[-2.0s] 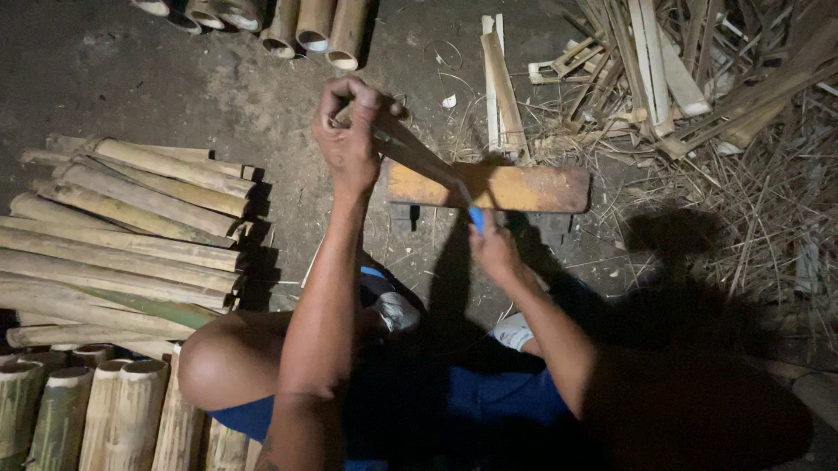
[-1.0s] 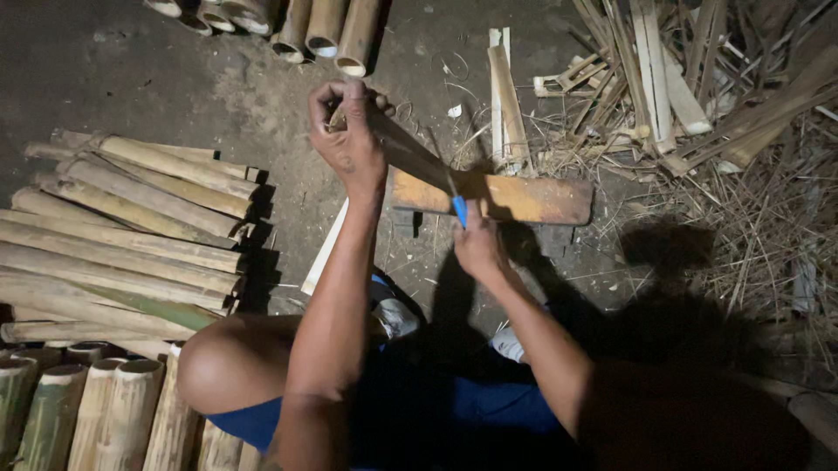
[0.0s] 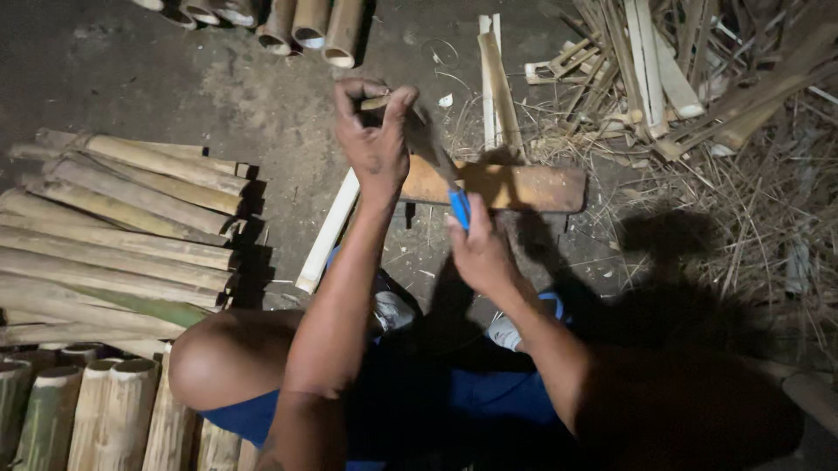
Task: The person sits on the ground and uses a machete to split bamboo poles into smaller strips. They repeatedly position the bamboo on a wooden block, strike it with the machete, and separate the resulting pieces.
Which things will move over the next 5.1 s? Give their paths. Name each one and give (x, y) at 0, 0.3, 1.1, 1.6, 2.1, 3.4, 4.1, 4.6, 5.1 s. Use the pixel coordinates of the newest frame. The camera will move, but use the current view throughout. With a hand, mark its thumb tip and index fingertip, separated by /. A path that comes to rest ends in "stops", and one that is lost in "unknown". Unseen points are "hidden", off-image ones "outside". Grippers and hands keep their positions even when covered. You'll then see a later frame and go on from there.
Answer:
machete with blue handle: (439, 154) (433, 152) (445, 149) (458, 186) (472, 192) (460, 194) (435, 201) (467, 197) (465, 191)
flat bamboo slat: (416, 136) (415, 141) (425, 130) (411, 129) (350, 101) (381, 173) (378, 163) (386, 145) (398, 142)
left hand: (405, 91)/(378, 93) (397, 99)/(370, 98) (422, 93)/(399, 86) (387, 76)/(362, 75) (373, 136)/(342, 119) (337, 142)/(352, 141) (334, 139)/(335, 122) (358, 127)/(323, 102) (411, 128)/(371, 103)
right hand: (454, 224)/(464, 205) (446, 214)/(461, 188) (463, 230)/(474, 217) (463, 232)/(478, 212) (480, 249)/(491, 235) (474, 243)/(485, 221) (443, 243)/(455, 217) (476, 249)/(488, 227) (473, 233)/(483, 211)

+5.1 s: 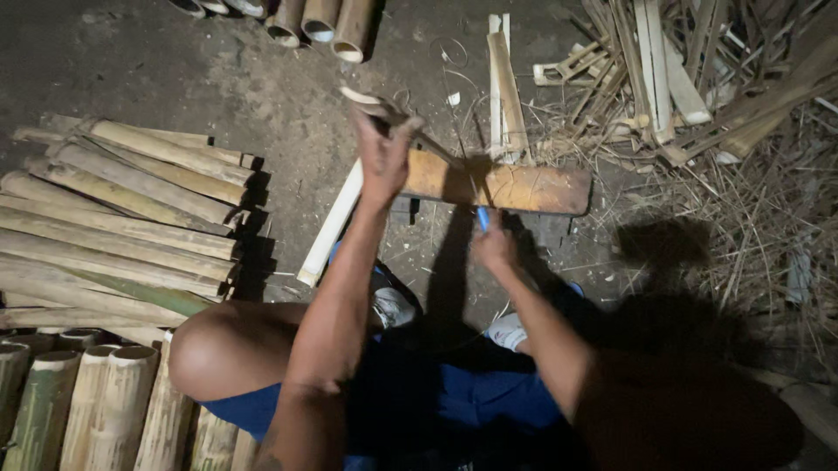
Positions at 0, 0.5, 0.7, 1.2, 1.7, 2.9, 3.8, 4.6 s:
machete with blue handle: (473, 183) (475, 180) (441, 172) (484, 174) (393, 154) (393, 154) (569, 117) (541, 115)
flat bamboo slat: (409, 131) (409, 133) (400, 132) (384, 123) (235, 98) (136, 191) stops
flat bamboo slat: (331, 222) (331, 222) (331, 222) (331, 222) (331, 222) (356, 161) (506, 150) (514, 162)
left hand: (422, 117)/(383, 89) (412, 106)/(359, 92) (397, 106)/(343, 98) (388, 109)/(358, 109) (325, 156)/(291, 153) (339, 206)/(328, 197) (515, 181)/(504, 113) (518, 195)/(520, 130)
right hand: (479, 226)/(489, 204) (478, 227)/(490, 204) (454, 224)/(466, 201) (486, 228)/(489, 215) (419, 219)/(425, 216) (416, 216)/(422, 217) (563, 228)/(586, 183) (546, 238)/(554, 195)

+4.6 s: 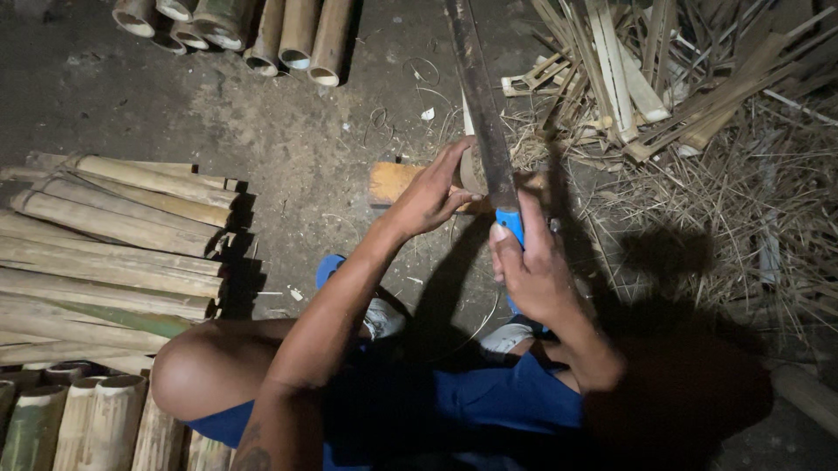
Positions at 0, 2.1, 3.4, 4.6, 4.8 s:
machete with blue handle: (484, 118) (489, 103) (428, 170) (447, 179) (441, 189)
flat bamboo slat: (471, 167) (464, 145) (464, 145) (420, 100) (405, 120)
left hand: (477, 197)/(472, 135) outside (401, 99)/(390, 100) (441, 53)/(420, 12) (398, 57)/(366, 11)
right hand: (501, 233)/(505, 192) (546, 191)/(551, 180) (482, 205)/(484, 191) (448, 207)/(459, 194) (441, 224)/(447, 219)

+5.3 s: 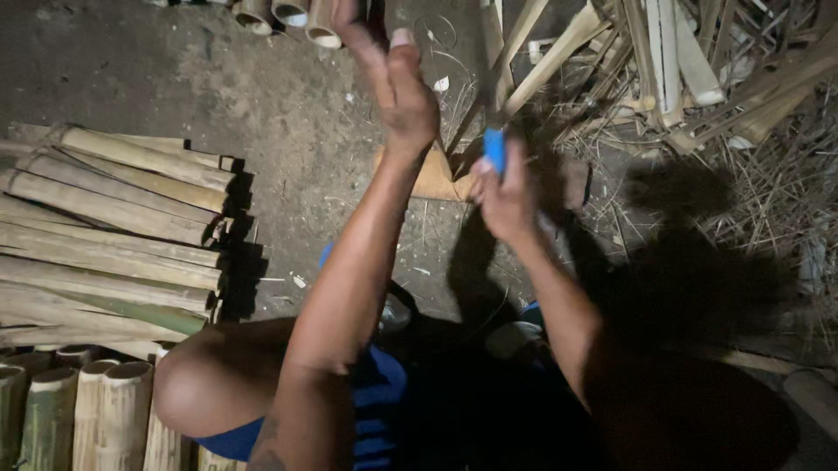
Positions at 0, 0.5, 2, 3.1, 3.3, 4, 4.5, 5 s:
machete with blue handle: (488, 85) (474, 131) (459, 170) (452, 195) (484, 188) (450, 179) (441, 163) (482, 191)
flat bamboo slat: (416, 111) (418, 118) (441, 180) (426, 162) (422, 172) (435, 158) (431, 165) (438, 227)
left hand: (406, 45)/outside (411, 48)/(387, 2) (445, 153)/(429, 143) (384, 116)/(375, 104) (368, 118)/(360, 101) (405, 119)/(387, 123) (425, 144)/(406, 136) (443, 188)/(462, 180)
right hand: (492, 170)/(493, 157) (482, 175)/(491, 171) (495, 261)/(489, 251) (461, 237)/(478, 218) (491, 234)/(496, 236) (464, 235)/(468, 228) (481, 253)/(495, 233) (492, 237)/(492, 245)

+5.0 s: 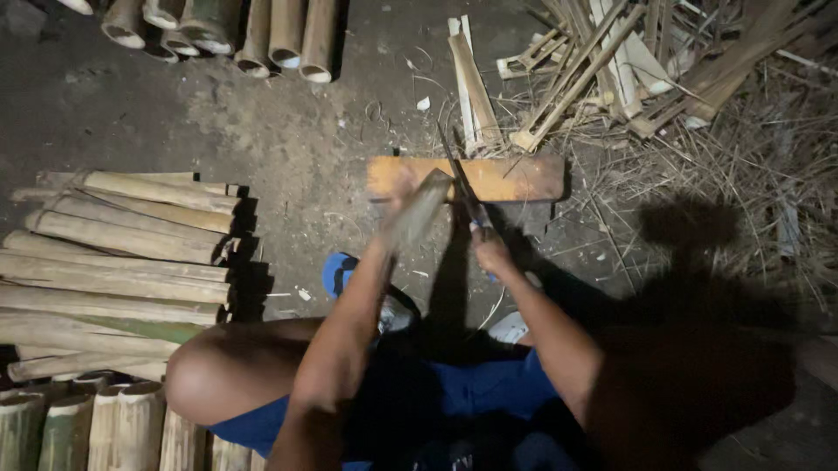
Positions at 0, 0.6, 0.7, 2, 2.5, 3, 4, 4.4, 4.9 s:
machete with blue handle: (462, 186) (469, 188) (468, 174) (424, 151) (428, 159) (471, 187) (313, 214) (358, 152) (406, 101)
flat bamboo slat: (416, 212) (404, 118) (410, 126) (391, 127) (382, 126) (370, 134) (103, 227) (120, 245) (120, 245)
hollow bamboo tube: (321, 34) (321, 34) (321, 34) (321, 34) (321, 34) (321, 34) (321, 34) (321, 34) outside
left hand: (414, 170)/(432, 164) (420, 119)/(420, 103) (395, 94)/(387, 109) (415, 107)/(366, 75) (380, 88)/(331, 92) (384, 118)/(332, 124) (196, 225)/(163, 259) (291, 189)/(264, 184) (351, 87)/(340, 86)
right hand: (475, 227)/(477, 237) (476, 229)/(480, 233) (476, 224)/(482, 224) (455, 226)/(457, 224) (449, 213)/(460, 205) (479, 228)/(487, 230) (360, 245)/(372, 255) (385, 204)/(398, 207) (412, 168)/(412, 164)

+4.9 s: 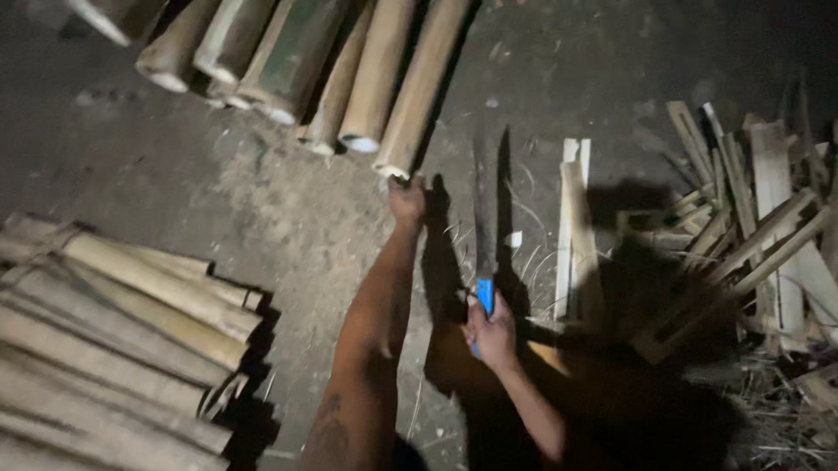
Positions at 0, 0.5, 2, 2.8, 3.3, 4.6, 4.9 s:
machete with blue handle: (483, 222) (482, 225) (386, 397) (444, 326) (485, 440) (464, 303) (492, 399)
hollow bamboo tube: (426, 81) (383, 138) outside outside outside outside outside
left hand: (417, 172)/(404, 165) (356, 126)/(330, 116) (419, 455)/(363, 360) (461, 416)/(377, 344) (432, 440)/(401, 345) (470, 411)/(405, 352) (473, 426)/(414, 360)
right hand: (472, 302)/(472, 296) (464, 297)/(477, 292) outside (492, 428)/(506, 401) outside (508, 417)/(516, 400) outside/(534, 452)

